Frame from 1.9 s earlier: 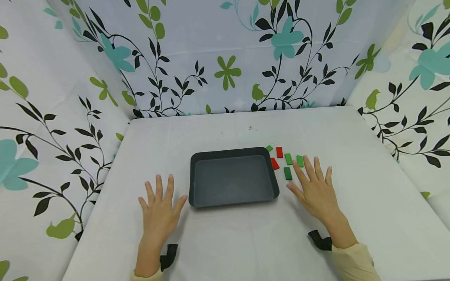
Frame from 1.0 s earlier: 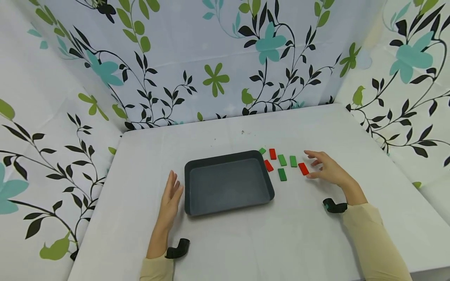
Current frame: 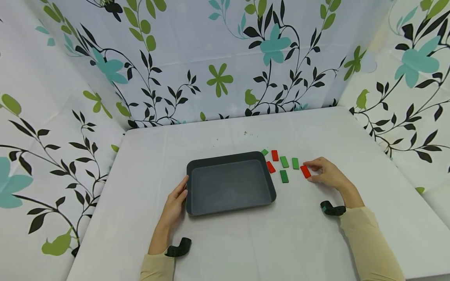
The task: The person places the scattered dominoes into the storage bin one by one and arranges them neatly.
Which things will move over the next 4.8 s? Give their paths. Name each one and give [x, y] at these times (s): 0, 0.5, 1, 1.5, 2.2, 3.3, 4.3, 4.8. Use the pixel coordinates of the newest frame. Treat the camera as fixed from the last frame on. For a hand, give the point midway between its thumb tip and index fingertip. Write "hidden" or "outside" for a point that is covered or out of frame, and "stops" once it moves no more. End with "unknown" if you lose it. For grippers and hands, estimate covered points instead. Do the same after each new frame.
red domino: [306, 172] [305, 166] [289, 159] [253, 159] [203, 176] [194, 187] stops
right hand: [302, 171] [301, 167] [285, 159] [249, 160] [199, 177] [191, 188] [223, 170] [277, 153]

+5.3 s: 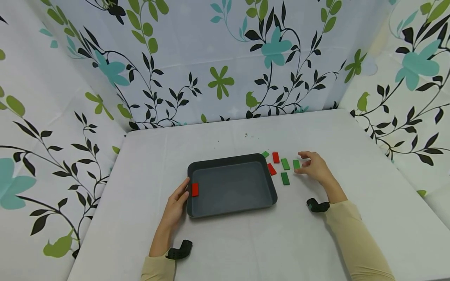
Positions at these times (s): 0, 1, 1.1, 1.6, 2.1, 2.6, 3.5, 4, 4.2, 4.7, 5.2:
light green domino: [296, 165] [296, 165] [295, 165] [297, 162] [284, 156] [252, 157] [208, 177] [201, 184] [201, 185] stops
right hand: [292, 162] [293, 167] [293, 167] [293, 163] [280, 156] [249, 158] [205, 177] [198, 185] [198, 186] stops

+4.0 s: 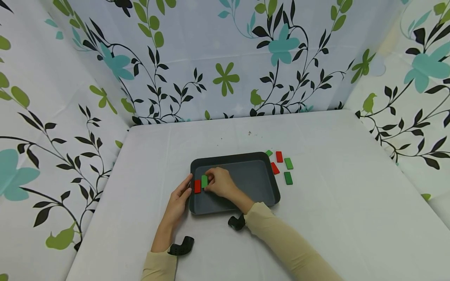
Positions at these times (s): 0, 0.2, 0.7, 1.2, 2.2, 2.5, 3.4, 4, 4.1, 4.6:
dark green domino: [288, 178] [288, 178] [288, 178] [288, 178] [288, 178] [288, 178] [288, 178] [288, 178] [288, 178] [289, 167]
right hand: [201, 182] [201, 183] [200, 185] [200, 186] [244, 165] [274, 164] [285, 177] [285, 178] [285, 178] [286, 167]

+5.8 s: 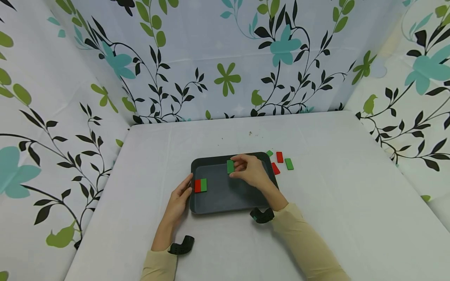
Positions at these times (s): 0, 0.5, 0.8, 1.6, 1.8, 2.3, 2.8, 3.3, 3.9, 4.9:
dark green domino: [231, 166] [213, 175] [210, 180] [210, 184] stops
right hand: [227, 167] [210, 177] [207, 181] [207, 184] [207, 184] [207, 184] [223, 173] [277, 153] [284, 161] [287, 161]

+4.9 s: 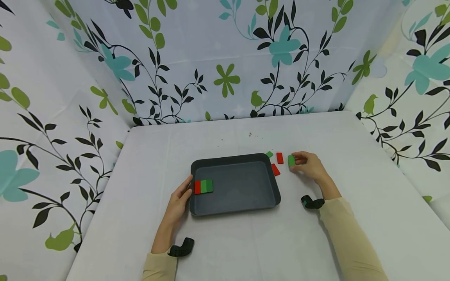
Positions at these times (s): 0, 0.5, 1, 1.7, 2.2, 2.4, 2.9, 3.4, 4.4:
light green domino: [291, 161] [290, 155] [270, 152] [231, 166] [217, 179] [216, 181] [216, 184] stops
right hand: [287, 162] [286, 155] [266, 152] [227, 167] [214, 179] [214, 181] [213, 184] [212, 184] [224, 175]

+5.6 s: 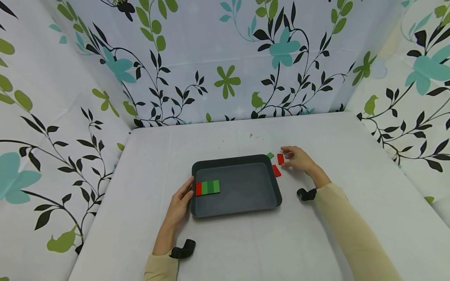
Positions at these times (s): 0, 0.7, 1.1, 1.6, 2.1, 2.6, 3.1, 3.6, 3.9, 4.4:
red domino: [281, 159] [281, 159] [281, 158] [285, 153] [275, 151] [244, 164] [228, 175] [224, 181] [223, 183] [222, 185]
right hand: [277, 157] [277, 158] [278, 158] [281, 153] [271, 151] [241, 164] [225, 176] [221, 181] stops

